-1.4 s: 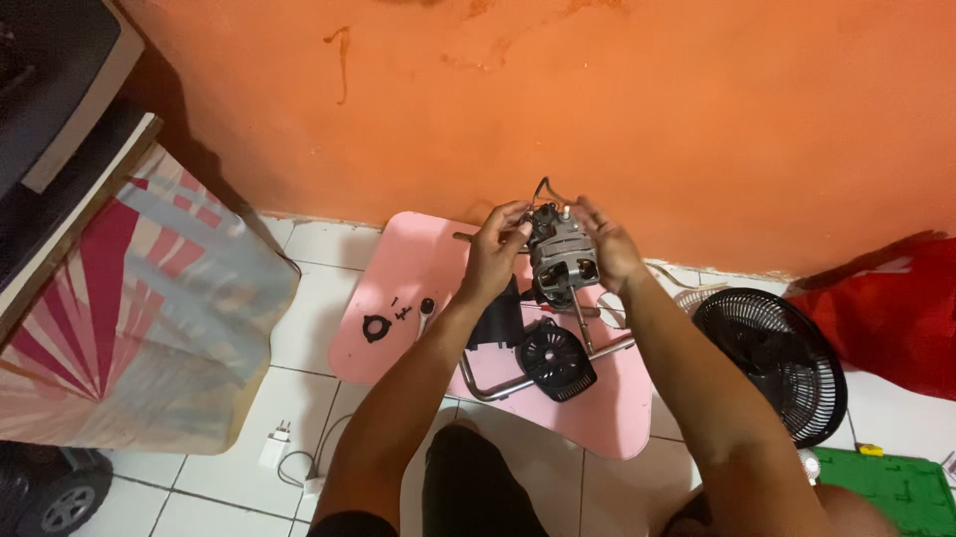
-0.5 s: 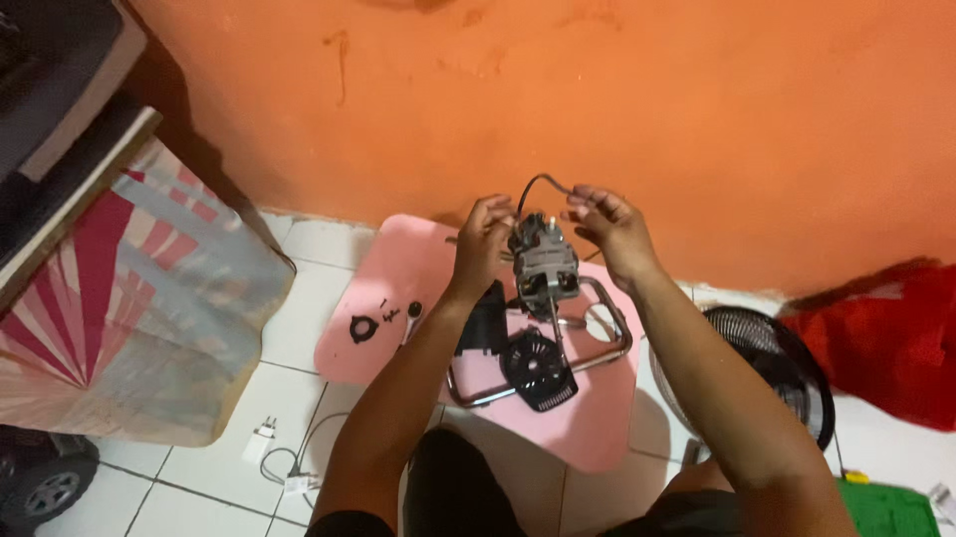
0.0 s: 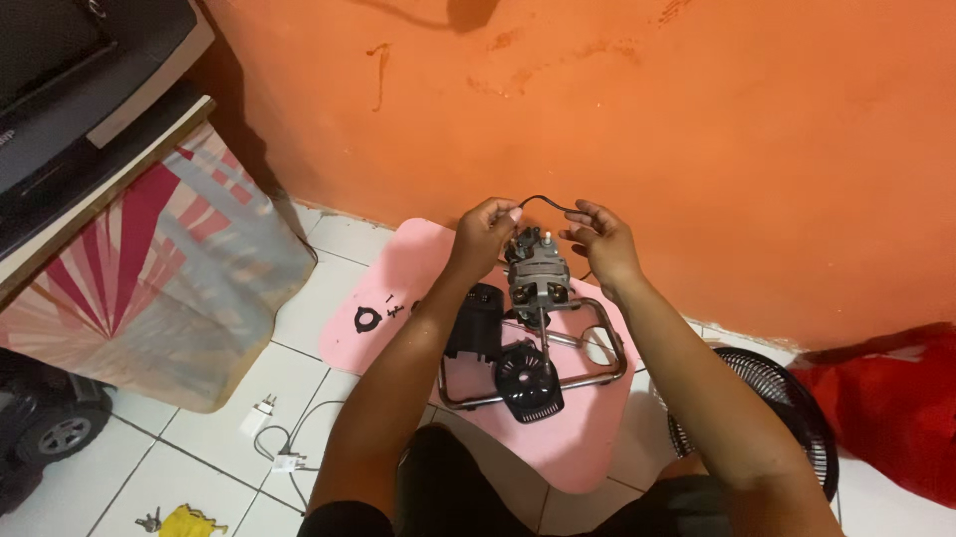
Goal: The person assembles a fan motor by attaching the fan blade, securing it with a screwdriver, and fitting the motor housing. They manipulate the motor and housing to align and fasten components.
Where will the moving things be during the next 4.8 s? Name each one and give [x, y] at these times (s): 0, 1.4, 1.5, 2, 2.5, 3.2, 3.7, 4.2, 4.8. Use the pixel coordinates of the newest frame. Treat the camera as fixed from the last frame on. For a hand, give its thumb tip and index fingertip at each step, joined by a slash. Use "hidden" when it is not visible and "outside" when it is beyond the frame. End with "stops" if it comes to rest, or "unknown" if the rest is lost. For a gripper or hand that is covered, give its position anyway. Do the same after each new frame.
black power cord: [544, 198] [544, 209] [546, 205] [565, 276] [565, 300] [563, 314] [567, 320] [575, 318] [557, 314]
left hand: [517, 212]/[520, 210] [510, 211]/[512, 200] [510, 211]/[514, 197] [514, 209]/[524, 223] [523, 211]/[539, 235] [489, 279]/[486, 265] [572, 336]/[578, 328] [576, 328]/[578, 325] [556, 336]/[565, 330]
right hand: [577, 225]/[579, 206] [580, 230]/[584, 232] [580, 230]/[581, 232] [577, 281]/[565, 277] [586, 317]/[559, 300] [588, 344]/[569, 322] [584, 342]/[583, 333] [585, 332]/[582, 331] [582, 325]/[577, 327]

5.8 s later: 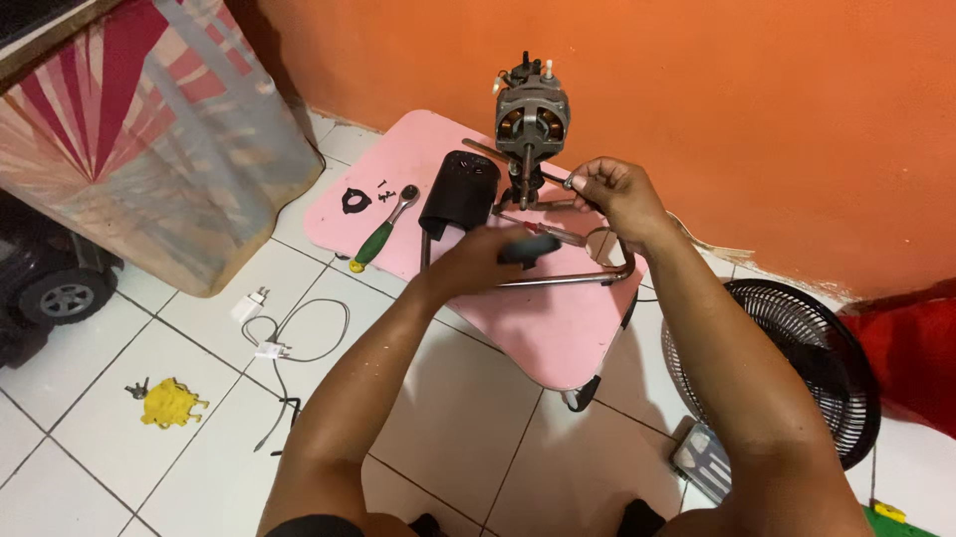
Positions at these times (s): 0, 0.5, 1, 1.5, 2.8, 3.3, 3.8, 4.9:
black vented motor cover: [527, 249] [524, 239] [524, 219] [509, 247] [521, 250] [497, 268] [496, 265] [443, 243]
black power cord: [554, 178] [552, 202] [578, 231] [571, 232] [550, 206] [545, 171] [543, 168] [549, 196]
black rear motor housing: [460, 192] [460, 192] [460, 192] [460, 192] [460, 192] [460, 192] [460, 192] [463, 162]
left hand: [517, 270]/[526, 249] [510, 251]/[516, 217] [508, 203]/[509, 180] [472, 220]/[470, 212] [524, 268]/[469, 237] [497, 277]/[462, 265] [495, 272]/[459, 259] [441, 247]/[401, 212]
right hand: [577, 178]/[573, 183] [565, 206]/[564, 214] [567, 206]/[563, 215] [572, 207]/[567, 213] [576, 223]/[571, 226] [574, 177]/[574, 180] [562, 171]/[560, 177] [584, 222]/[582, 221]

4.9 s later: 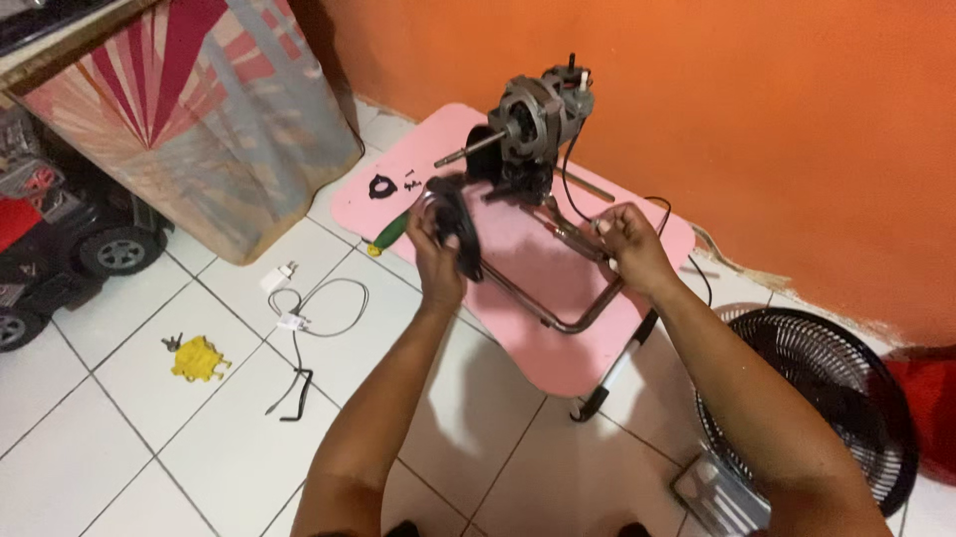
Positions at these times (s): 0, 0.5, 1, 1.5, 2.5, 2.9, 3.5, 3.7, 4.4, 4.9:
black vented motor cover: [454, 227] [397, 210] [424, 175] [463, 202] [467, 190] [466, 190] [467, 190] [468, 189] [463, 192] [459, 191]
black power cord: [569, 194] [538, 214] [526, 211] [519, 211] [516, 208] stops
black rear motor housing: [484, 152] [599, 121] [623, 142] hidden hidden hidden hidden hidden hidden hidden
left hand: [453, 232]/[420, 195] [384, 222]/[367, 195] [403, 182]/[397, 149] [450, 203]/[444, 176] [456, 198]/[456, 178] [453, 198]/[454, 175] [463, 198]/[455, 178] [467, 197]/[458, 178] [444, 194]/[457, 176] [441, 194]/[448, 175]
right hand: [602, 223]/[600, 222] [551, 226]/[555, 226] [534, 221]/[537, 221] [530, 227]/[532, 226] [518, 229]/[524, 229] [518, 229]/[518, 228] [520, 231]/[517, 223] [521, 230]/[518, 221] [518, 229]/[518, 221] [515, 226]/[514, 221]

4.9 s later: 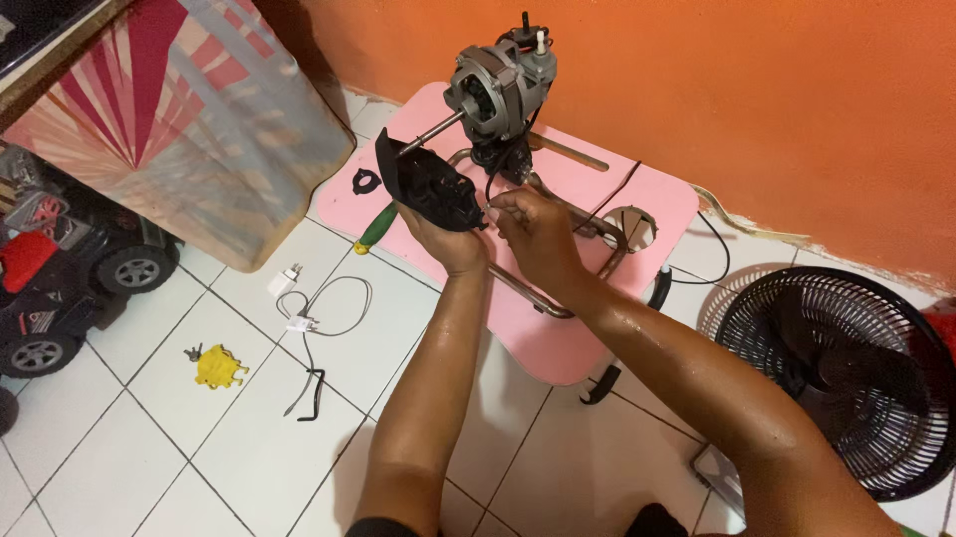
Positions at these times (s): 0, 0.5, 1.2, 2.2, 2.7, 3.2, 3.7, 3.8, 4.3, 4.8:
black power cord: [488, 188] [487, 190] [485, 191] [486, 192] [488, 194] [487, 206] [493, 219] [494, 219] [505, 219] [507, 225]
left hand: [411, 189]/[418, 168] [414, 191]/[420, 173] [424, 187]/[422, 166] [423, 192]/[419, 172] [425, 193]/[423, 177] [418, 194]/[419, 176] [432, 192]/[428, 175] [427, 202]/[430, 180] [474, 210]/[445, 193] [480, 204]/[457, 191]

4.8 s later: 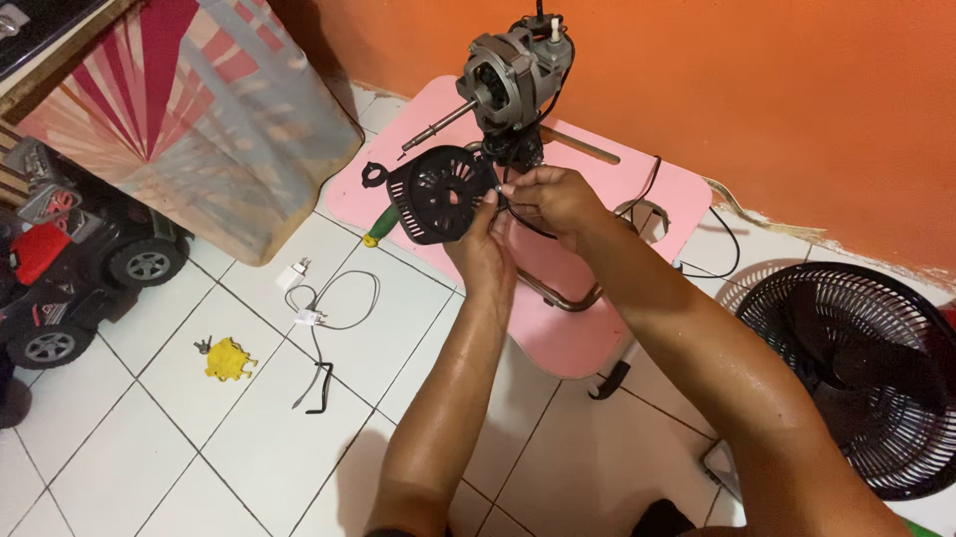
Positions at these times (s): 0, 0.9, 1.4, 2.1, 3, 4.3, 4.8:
black power cord: [517, 218] [521, 227] [529, 238] [541, 240] [540, 244] [542, 243] [545, 234]
red and clear screwdriver: hidden hidden [553, 201] [577, 164] [546, 187] [554, 182] [556, 171]
right hand: [508, 189]/[513, 188] [527, 193]/[512, 196] [584, 214]/[587, 216] [608, 146]/[620, 130] [558, 183]/[568, 162] [578, 174]/[603, 162] [580, 176]/[589, 154]

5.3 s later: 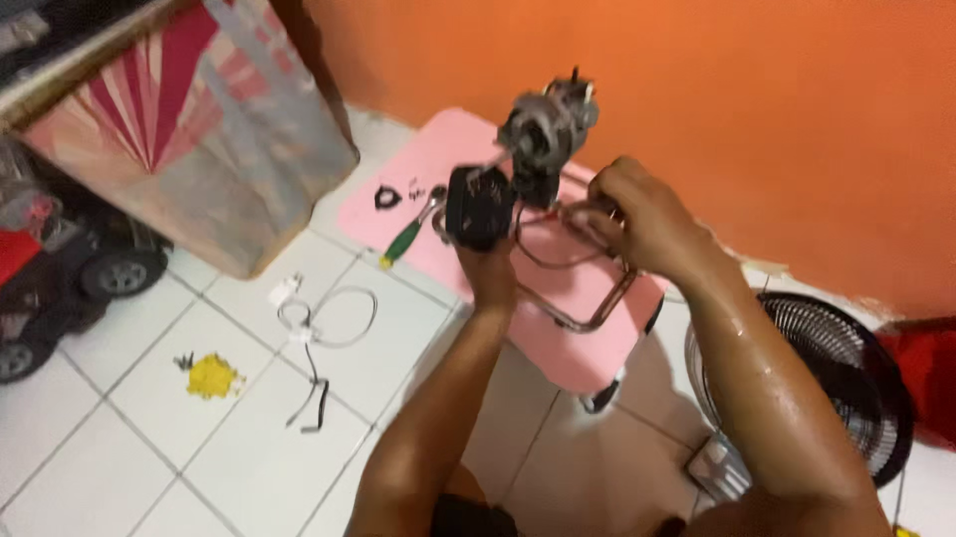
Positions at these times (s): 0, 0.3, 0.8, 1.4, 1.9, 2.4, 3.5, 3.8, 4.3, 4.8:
red and clear screwdriver: [565, 213] [556, 221] [552, 229] [554, 226] [555, 223] [548, 233] [548, 225] [543, 220] [546, 224] [551, 224]
left hand: [507, 232]/[460, 202] [486, 228]/[466, 214] [483, 225]/[459, 211] [486, 228]/[478, 211] stops
right hand: [575, 217]/[595, 199] [569, 231]/[585, 226] [572, 242]/[574, 233] [564, 230]/[574, 229] [559, 233]/[583, 253] [561, 235]/[559, 217] [560, 229]/[578, 229] [569, 229]/[563, 224] [579, 233]/[571, 223] [563, 226]/[577, 229]

